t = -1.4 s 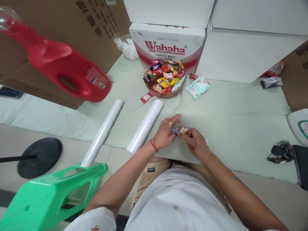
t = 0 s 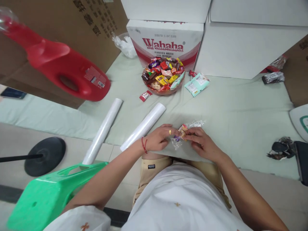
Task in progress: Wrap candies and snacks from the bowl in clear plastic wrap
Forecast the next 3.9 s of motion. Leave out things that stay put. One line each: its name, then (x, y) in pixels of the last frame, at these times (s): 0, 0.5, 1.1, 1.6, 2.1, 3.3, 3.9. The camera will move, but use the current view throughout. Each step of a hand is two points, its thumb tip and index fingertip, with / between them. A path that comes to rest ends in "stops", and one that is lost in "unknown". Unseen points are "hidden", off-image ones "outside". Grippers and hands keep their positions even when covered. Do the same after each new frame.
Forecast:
candies bundled in clear wrap: (182, 132) (184, 132) (187, 130) (187, 129) (184, 127) (187, 126) (189, 140)
left hand: (169, 140)/(182, 138) (183, 139)/(185, 141) (185, 132)/(183, 128) (184, 131)/(184, 123) (182, 129)/(181, 126) (181, 128)/(189, 124) (188, 136)/(187, 135)
right hand: (194, 141)/(181, 138) (193, 139)/(182, 137) (188, 133)/(189, 135) (188, 116)/(187, 112) (186, 129)/(184, 132) (192, 139)/(189, 126) (198, 132)/(192, 131)

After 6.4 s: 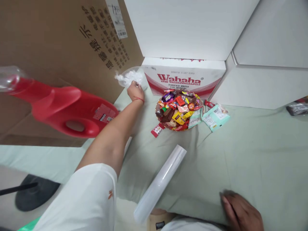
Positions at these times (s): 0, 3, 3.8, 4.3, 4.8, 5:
thicker roll of plastic wrap: (160, 183) (160, 183) (160, 183) (160, 183) (166, 177) (168, 174)
bunch of crumpled plastic wrap pieces: (130, 80) (172, 145) (165, 143) (147, 149) stops
left hand: (139, 85)/(140, 85) (153, 135)/(149, 129) (151, 154)/(158, 143) (118, 163)/(126, 146) (176, 193)/(183, 189) (173, 201)/(175, 188)
right hand: (226, 202)/(223, 201) (216, 172)/(221, 148) (184, 160)/(180, 154) (182, 155)/(179, 148) (182, 141)/(186, 136) (187, 143)/(187, 137)

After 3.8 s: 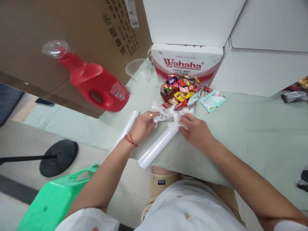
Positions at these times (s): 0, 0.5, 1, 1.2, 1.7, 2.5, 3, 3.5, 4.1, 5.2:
thicker roll of plastic wrap: (160, 145) (160, 145) (166, 141) (167, 141) (165, 140) stops
bunch of crumpled plastic wrap pieces: (166, 116) (151, 121) stops
sheet of clear plastic wrap: (190, 134) (190, 134) (190, 134) (190, 134) (190, 134) (205, 145) (218, 150) (216, 154) (212, 158) (222, 158)
left hand: (154, 122)/(160, 115) (128, 128)/(134, 117) (173, 146)/(178, 144) (170, 155)/(172, 146) (160, 147)/(163, 139) (195, 137)/(191, 142) (195, 136)/(187, 140) (212, 149)/(208, 147) (212, 150)/(203, 152) (199, 146)/(194, 147)
right hand: (180, 126)/(178, 123) (179, 121)/(177, 118) (181, 118)/(185, 115) (185, 117)/(185, 114) (194, 119)/(193, 122) (208, 149)/(205, 148) (232, 149)/(227, 152) (211, 148)/(205, 150) (210, 149)/(207, 152) (240, 154)/(238, 157)

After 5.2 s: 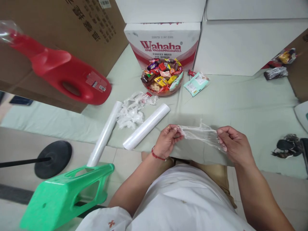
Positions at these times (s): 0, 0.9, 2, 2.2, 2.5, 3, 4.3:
thicker roll of plastic wrap: (146, 126) (146, 126) (146, 126) (146, 126) (146, 126) (146, 126) (127, 109)
sheet of clear plastic wrap: (198, 134) (198, 141) (185, 137) (188, 140) (191, 142) (189, 135) (214, 128)
left hand: (179, 127)/(177, 129) (180, 119)/(175, 123) (166, 117)/(167, 126) (165, 116)/(167, 124) (180, 124)/(174, 126) (168, 125)/(168, 118) (117, 118)/(114, 115)
right hand: (218, 130)/(218, 134) (207, 139)/(207, 130) (208, 125)/(206, 131) (211, 128)/(210, 133) (214, 129)/(214, 134) (210, 128)/(210, 134) (216, 132)/(213, 131)

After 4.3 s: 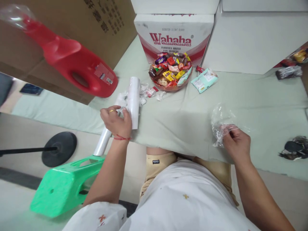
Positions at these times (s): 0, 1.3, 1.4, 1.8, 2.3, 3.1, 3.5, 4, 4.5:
sheet of clear plastic wrap: (222, 124) (191, 123) (190, 125) (188, 128) (194, 124) (189, 123) (190, 126) (203, 125) (200, 130)
left hand: (124, 110)/(121, 108) (166, 113)/(164, 119) (166, 112)/(165, 118) (168, 112)/(170, 117) (170, 112)/(169, 117) (164, 117)/(165, 116) (164, 125)/(160, 117) (193, 123)/(193, 116) (185, 123)/(187, 112)
right hand: (223, 129)/(219, 129) (211, 135)/(211, 137) (210, 140)/(209, 142) (202, 125)/(205, 130) (220, 114)/(220, 117) (196, 138)/(193, 137) (188, 147)/(192, 144) (194, 148)/(195, 151) (194, 165)/(190, 165)

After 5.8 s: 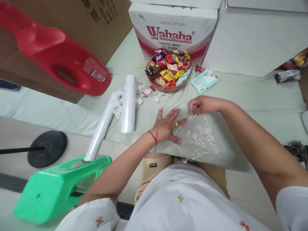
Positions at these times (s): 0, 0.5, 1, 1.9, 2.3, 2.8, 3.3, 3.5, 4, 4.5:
sheet of clear plastic wrap: (195, 136) (195, 134) (193, 134) (194, 122) (191, 120) (190, 125) stops
left hand: (181, 141)/(186, 119) (182, 140)/(181, 116) (182, 115)/(178, 113) (176, 115)/(176, 117) (170, 113)/(168, 109) (168, 119)/(170, 113) (194, 132)/(184, 114) (194, 133)/(184, 114) (195, 133)/(181, 113) (196, 133)/(179, 112)
right hand: (189, 116)/(193, 114) (198, 107)/(201, 105) (211, 132)/(216, 136) (202, 136)/(206, 130) (198, 141)/(193, 140) (205, 147)/(195, 144) (211, 149)/(204, 144) (199, 116)/(201, 114) (190, 113)/(195, 108) (195, 112)/(197, 106)

